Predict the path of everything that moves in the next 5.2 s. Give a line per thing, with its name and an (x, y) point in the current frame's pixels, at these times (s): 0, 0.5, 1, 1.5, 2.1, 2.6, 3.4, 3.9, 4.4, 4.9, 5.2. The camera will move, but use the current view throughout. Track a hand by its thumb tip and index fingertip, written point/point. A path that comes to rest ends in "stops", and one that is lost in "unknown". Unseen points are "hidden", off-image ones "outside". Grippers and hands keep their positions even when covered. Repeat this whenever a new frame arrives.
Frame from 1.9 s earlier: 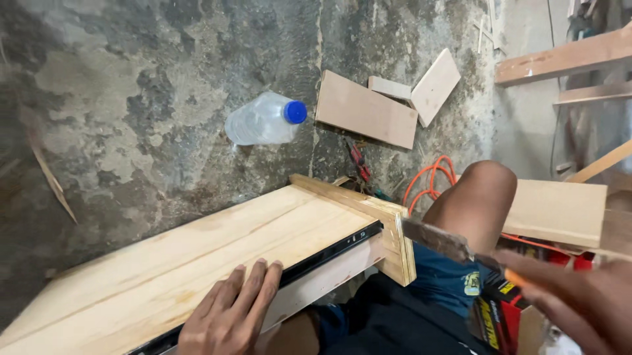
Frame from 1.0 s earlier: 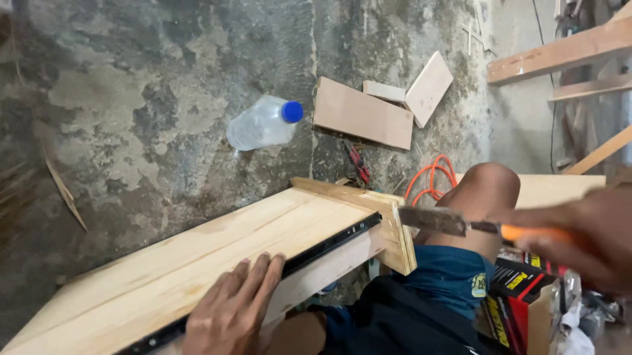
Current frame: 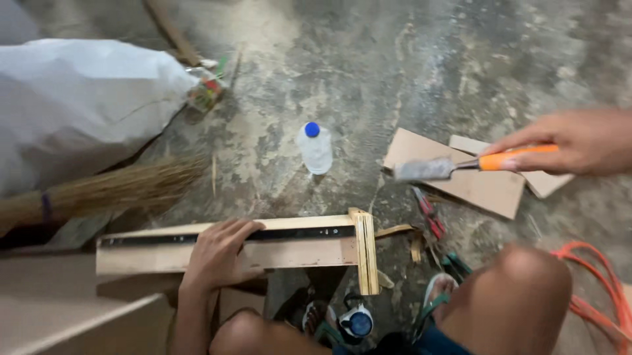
wooden drawer with black slide rail: (237, 248) (266, 255) (286, 251) (266, 251) (245, 236) (234, 233) (235, 232) (238, 227) stops
chisel with orange handle: (469, 165) (436, 249) (419, 250) (403, 251) stops
clear plastic bottle with blue cap: (316, 149) (316, 149) (316, 149) (316, 149) (316, 149) (380, 106) (460, 284) (418, 279) (423, 276) (430, 275) (427, 268)
left hand: (263, 271)/(262, 228) (305, 264)/(283, 223) (320, 243)/(292, 209) (309, 251)/(289, 203) (297, 242)/(283, 200) (294, 240)/(279, 199) (298, 233)/(276, 195) (297, 229)/(274, 194) (299, 231)/(277, 192) (299, 233)/(277, 194) (281, 222)/(277, 195)
right hand: (506, 171)/(486, 171) (433, 251)/(428, 239) unknown

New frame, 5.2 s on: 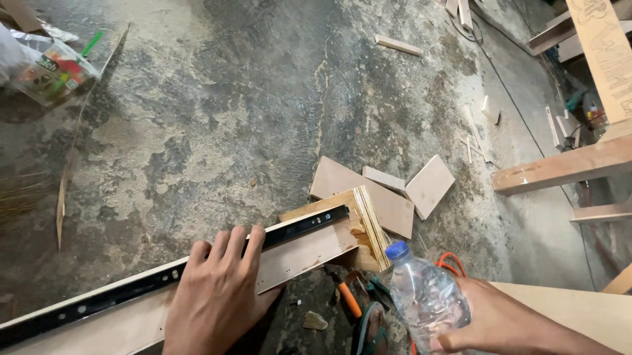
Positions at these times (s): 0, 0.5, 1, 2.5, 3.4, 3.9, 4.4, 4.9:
wooden drawer with black slide rail: (197, 286) (194, 290) (195, 295) (222, 276) (243, 265) (214, 283) (193, 299) (167, 308)
chisel with orange handle: (340, 282) (340, 282) (340, 282) (340, 282) (340, 282) (340, 282) (346, 281) (370, 262)
clear plastic bottle with blue cap: (428, 301) (427, 292) (432, 291) (465, 324) (457, 256) (448, 259) stops
left hand: (261, 271)/(256, 232) (277, 277)/(253, 235) (281, 284)/(255, 241) (286, 283)/(260, 230) (283, 279)/(255, 228) (284, 283)/(256, 230) (289, 286)/(260, 239) (291, 293)/(261, 231)
right hand: (434, 342)/(433, 314) (428, 330)/(427, 301) (431, 326)/(434, 299) (440, 347)/(431, 294) (441, 264)/(463, 258) (402, 288)/(409, 286) (358, 302)/(360, 294) (380, 270)/(383, 258)

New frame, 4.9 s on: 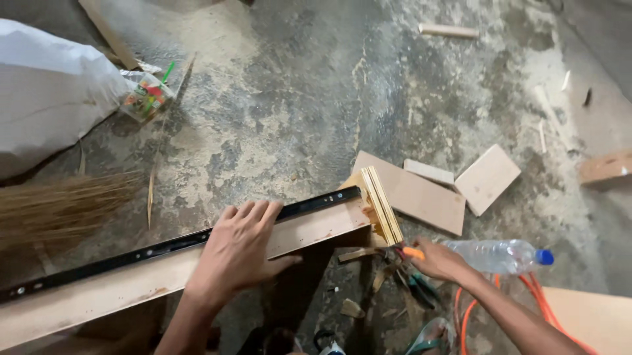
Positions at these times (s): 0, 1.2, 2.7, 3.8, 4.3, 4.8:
wooden drawer with black slide rail: (202, 258) (201, 261) (215, 235) (224, 212) (225, 218) (222, 203)
chisel with orange handle: (403, 250) (451, 206) (435, 173) (448, 199) (439, 165) (407, 160)
left hand: (303, 259)/(279, 205) (278, 262)/(260, 222) (266, 273)/(256, 222) (238, 224)/(245, 213) (242, 235)/(247, 216) (233, 218)/(244, 203)
right hand: (413, 258)/(418, 248) (511, 233)/(477, 188) (482, 188)/(463, 178) (524, 295)/(478, 208) (502, 185)/(456, 171) (480, 178)/(437, 169)

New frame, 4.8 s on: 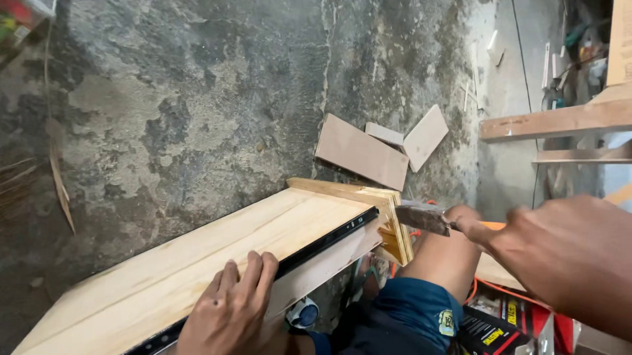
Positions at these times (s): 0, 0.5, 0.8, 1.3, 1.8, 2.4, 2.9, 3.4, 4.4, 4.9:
wooden drawer with black slide rail: (232, 261) (233, 262) (234, 282) (272, 319) (290, 319) (294, 312) (289, 315) (329, 223) (284, 327) (239, 341)
chisel with orange handle: (456, 225) (466, 215) (467, 210) (556, 236) (429, 255) (429, 253) (479, 215) (478, 209) (476, 202) (503, 270)
left hand: (253, 280)/(261, 257) (270, 303)/(263, 259) (282, 311)/(264, 262) (311, 313)/(298, 259) (324, 284)/(325, 247) (321, 280)/(318, 242) (314, 292)/(317, 256) (337, 267)/(317, 247) (334, 294)/(314, 268) (325, 296)/(309, 267)
right hand: (516, 247)/(466, 217) (498, 229)/(474, 207) (496, 225)/(466, 204) (565, 259)/(565, 233) (443, 268)/(436, 237) (440, 258)/(440, 235) (482, 237)/(488, 214) (476, 236)/(466, 249) (480, 222)/(477, 207) (533, 295)/(521, 268)

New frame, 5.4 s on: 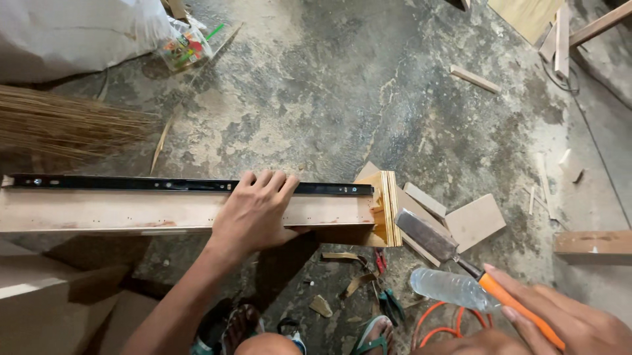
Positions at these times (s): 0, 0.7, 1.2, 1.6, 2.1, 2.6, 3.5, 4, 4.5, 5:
wooden drawer with black slide rail: (202, 209) (203, 208) (211, 206) (222, 201) (231, 190) (235, 195) (236, 202) (220, 204) (231, 208) (230, 210)
chisel with orange handle: (469, 266) (466, 268) (470, 249) (463, 237) (426, 227) (418, 220) (421, 220) (417, 221) (414, 227) (420, 224)
left hand: (310, 231)/(292, 184) (312, 230)/(291, 183) (309, 226)/(294, 178) (281, 205)/(293, 172) (282, 194)/(290, 171) (280, 194)/(293, 173) (308, 225)/(299, 174) (310, 229)/(298, 177) stops
right hand: (512, 313)/(489, 268) (519, 307)/(487, 266) (523, 289)/(487, 244) (508, 258)/(479, 231) (458, 240)/(446, 229) (479, 228)/(440, 221) (470, 227)/(454, 226) (448, 231)/(453, 240) (445, 229)/(452, 243) (457, 228)/(463, 238)

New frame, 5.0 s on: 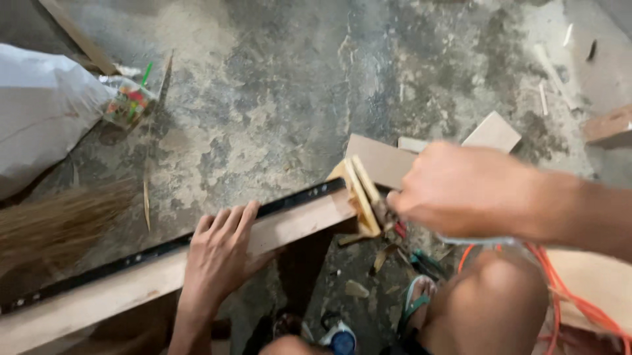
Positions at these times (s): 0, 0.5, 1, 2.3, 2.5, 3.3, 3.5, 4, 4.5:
wooden drawer with black slide rail: (193, 264) (193, 260) (193, 258) (194, 254) (201, 254) (200, 255) stops
chisel with orange handle: (383, 209) hidden hidden (390, 210) (390, 219) (392, 218) (395, 221) (402, 220) (402, 223)
left hand: (281, 251)/(255, 204) (273, 260)/(256, 209) (309, 246)/(295, 194) (308, 241)/(292, 192) (308, 246)/(294, 196) (307, 248)/(294, 197) (307, 247)/(293, 199) (308, 247)/(294, 199) (303, 245)/(296, 196)
right hand: (421, 201)/(431, 209) (392, 216)/(414, 228) (391, 218)/(415, 224) (428, 217)/(428, 205) (421, 219)/(413, 206) (421, 224)/(414, 203) (436, 225)/(415, 206) (443, 239)/(421, 205) (452, 217)/(419, 207)

